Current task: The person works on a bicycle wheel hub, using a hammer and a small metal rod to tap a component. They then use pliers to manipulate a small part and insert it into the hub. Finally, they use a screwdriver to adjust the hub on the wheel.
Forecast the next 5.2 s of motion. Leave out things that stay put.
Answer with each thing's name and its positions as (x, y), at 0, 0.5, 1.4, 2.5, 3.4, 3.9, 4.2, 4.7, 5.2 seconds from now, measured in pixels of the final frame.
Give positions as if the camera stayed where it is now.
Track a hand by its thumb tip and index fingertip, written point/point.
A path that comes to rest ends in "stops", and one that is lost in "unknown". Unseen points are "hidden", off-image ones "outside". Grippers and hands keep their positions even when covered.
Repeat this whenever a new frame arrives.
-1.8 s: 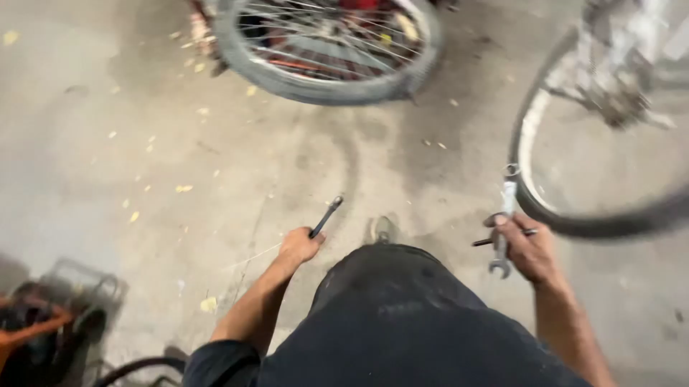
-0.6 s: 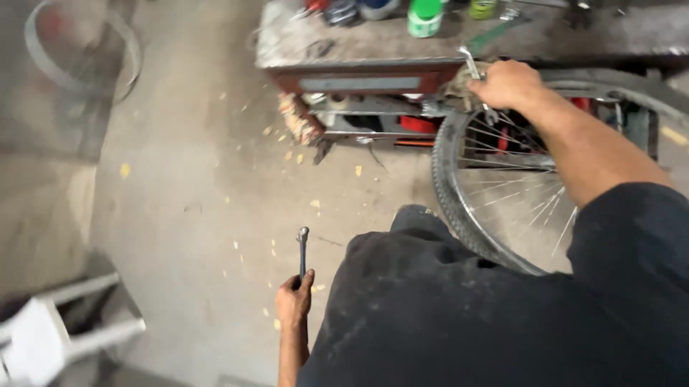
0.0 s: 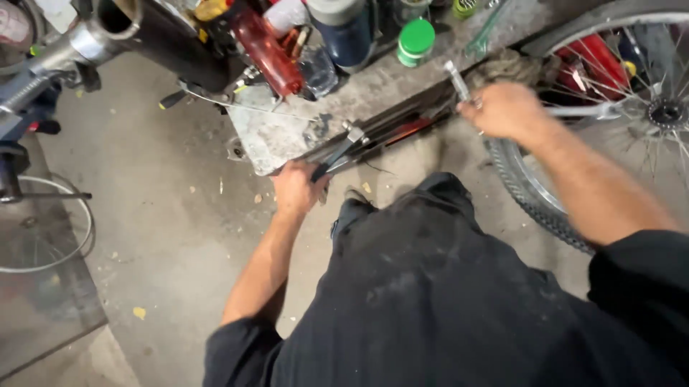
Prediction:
ball-peen hammer with dark handle: (337, 154) (282, 132) stops
long silver combination wrench: (463, 91) (369, 108) (346, 108) stops
silver wrench with ring end: hidden hidden hidden (593, 135) (542, 117) (497, 110) (484, 112) hidden hidden
threaded metal hub axle: hidden hidden (378, 115) (610, 160) (580, 139) (536, 138) (518, 133) (470, 125) (409, 136)
left hand: (329, 177)/(317, 170) (308, 143)/(301, 140) (333, 173)/(333, 170) (585, 183)/(565, 204) (551, 158)/(533, 172) (506, 149)/(492, 178) (486, 149)/(472, 175) (456, 131)/(443, 165) (404, 138)/(404, 162)
right hand: (460, 113)/(477, 120) (361, 110)/(369, 118) (356, 100)/(367, 117) (579, 161)/(580, 151) (531, 130)/(557, 135) (483, 135)/(516, 138) (468, 141)/(497, 134) (468, 127)/(470, 105) (418, 143)/(423, 145)

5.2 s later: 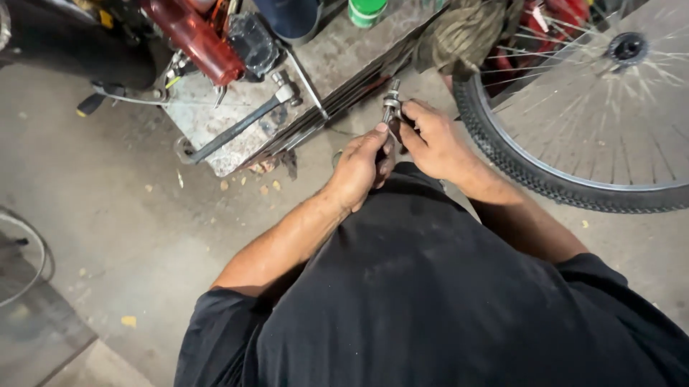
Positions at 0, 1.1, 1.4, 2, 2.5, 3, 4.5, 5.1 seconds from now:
ball-peen hammer with dark handle: (239, 127) (239, 127) (257, 122) (231, 166) (240, 166) (212, 164) (209, 175) (172, 154)
silver wrench with ring end: hidden (278, 140) (275, 140) (276, 138) (281, 137) (280, 137) (270, 134) (260, 133)
threaded metal hub axle: (388, 118) (259, 137) (259, 135) (270, 125) (268, 121) (267, 123) (262, 123) (250, 120)
left hand: (384, 123)/(388, 149) (242, 121)/(256, 148) (243, 146)/(229, 124) (231, 196)/(228, 205) (239, 195)/(239, 210) (207, 200)/(219, 211) (210, 216)/(218, 222) (212, 177)/(199, 193)
right hand: (397, 124)/(403, 125) (274, 139)/(279, 151) (267, 138)/(276, 152) (269, 137)/(277, 151) (272, 134)/(279, 148) (272, 136)/(278, 150) (259, 133)/(269, 146) (253, 130)/(267, 145)

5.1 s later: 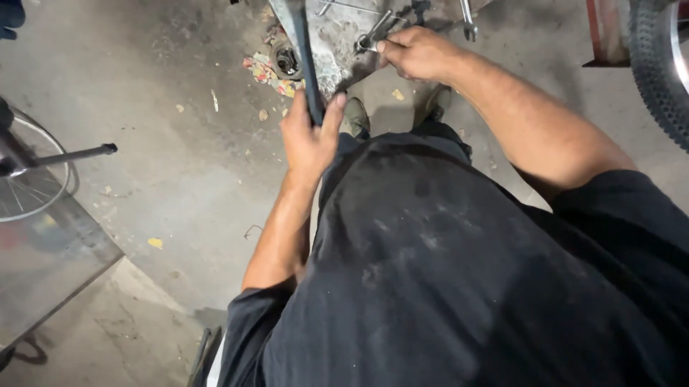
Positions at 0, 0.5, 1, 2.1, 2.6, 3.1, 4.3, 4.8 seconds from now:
silver wrench with ring end: (383, 49) (399, 57) (396, 63) (674, 160) outside outside outside outside
threaded metal hub axle: (376, 30) (376, 44) (377, 51) (580, 159) (684, 239) outside outside outside
left hand: (341, 98)/(318, 117) (315, 93)/(297, 84) (363, 68)/(360, 55) (592, 173)/(604, 142) outside outside outside outside
right hand: (378, 44)/(386, 67) (389, 53)/(391, 73) (384, 62)/(392, 81) (600, 185)/(626, 148) (676, 254)/(688, 215) (684, 252)/outside outside outside

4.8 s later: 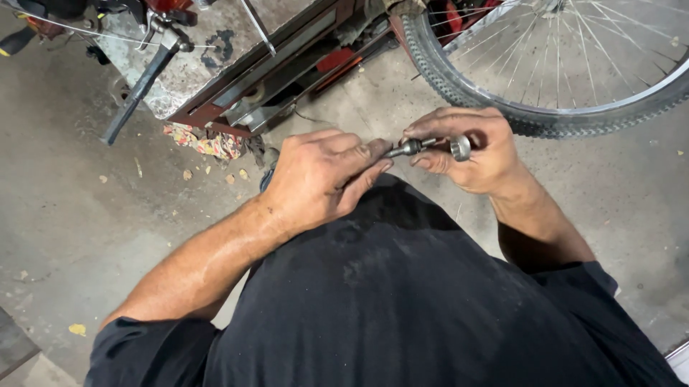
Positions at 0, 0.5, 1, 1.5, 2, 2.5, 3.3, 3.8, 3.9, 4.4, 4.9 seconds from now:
silver wrench with ring end: (461, 147) (451, 145) (455, 144) (446, 147) (434, 142) (423, 144) (429, 142) (427, 135) (429, 132) (423, 136) (417, 141)
threaded metal hub axle: (390, 154) (390, 149) (384, 148) (383, 148) (372, 149) (362, 148) (364, 144) (363, 139) (364, 137) (363, 139) (359, 144)
left hand: (389, 166)/(389, 150) (381, 162)/(388, 147) (380, 154)/(387, 146) (378, 155)/(383, 151) (366, 159)/(368, 147) (358, 158)/(358, 144) (352, 146)/(355, 162) (362, 148)/(362, 134) (359, 148)/(362, 134) (354, 141)/(355, 155) (353, 134)/(356, 161)
right hand: (407, 160)/(411, 133) (400, 156)/(405, 132) (399, 156)/(403, 130) (392, 160)/(399, 135) (383, 160)/(389, 134) (373, 159)/(379, 134) (375, 155)/(382, 133) (377, 148)/(382, 128) (379, 145)/(384, 124) (372, 149)/(378, 126) (367, 151)/(373, 130)

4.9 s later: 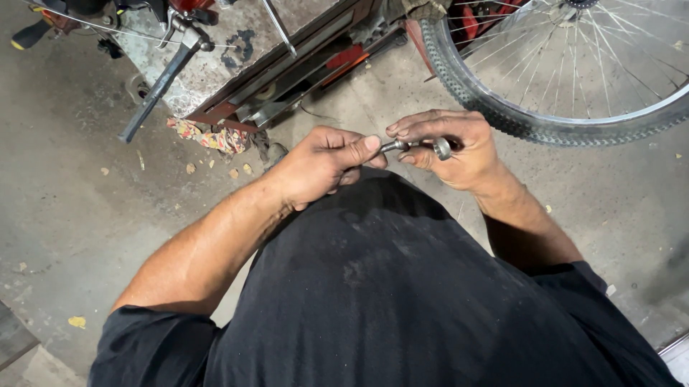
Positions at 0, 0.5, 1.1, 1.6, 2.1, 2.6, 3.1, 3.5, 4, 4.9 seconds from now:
silver wrench with ring end: (442, 148) (436, 142) (422, 133) (385, 107) (330, 83) (288, 93) (334, 80) (282, 76) (362, 106) (518, 27)
threaded metal hub axle: (383, 148) (386, 142) (374, 135) (313, 114) (246, 93) (198, 88) (290, 64) (253, 46) (355, 73) (558, 12)
small dark cone nut: hidden hidden hidden hidden (218, 100) (159, 74) (138, 43) (195, 67) hidden hidden
left hand: (378, 139)/(379, 166) (386, 156)/(388, 142) (365, 130)/(353, 161) (309, 124)/(299, 92) (219, 114)/(222, 112) (167, 92)/(154, 64) (147, 52)/(152, 50) (202, 79)/(188, 87) (320, 55)/(302, 80) outside
right hand: (391, 156)/(398, 135) (394, 157)/(397, 136) (374, 150)/(378, 119) (325, 124)/(330, 101) (264, 83)/(270, 77) (219, 102)/(222, 93) (273, 87)/(272, 75) (201, 66)/(212, 61) (318, 84)/(326, 95) outside/(524, 8)

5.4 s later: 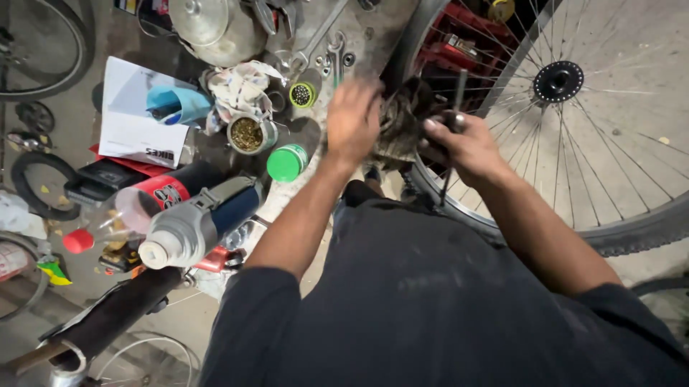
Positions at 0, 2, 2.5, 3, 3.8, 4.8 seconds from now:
silver wrench with ring end: (447, 124) (368, 23) (380, 41) stops
threaded metal hub axle: (453, 138) (332, 69) (369, 45) hidden hidden hidden
small dark cone nut: hidden hidden hidden (497, 109) (550, 52) outside
pliers with yellow and black handles: hidden hidden hidden hidden outside (578, 243)
left hand: (376, 99)/(380, 84) (346, 104)/(343, 93) (372, 56)/(366, 32) outside outside (594, 260)/(577, 261)
right hand: (426, 124)/(428, 128) (347, 11)/outside (379, 55)/(372, 47) (500, 102)/(491, 105) (557, 56)/(552, 54) outside

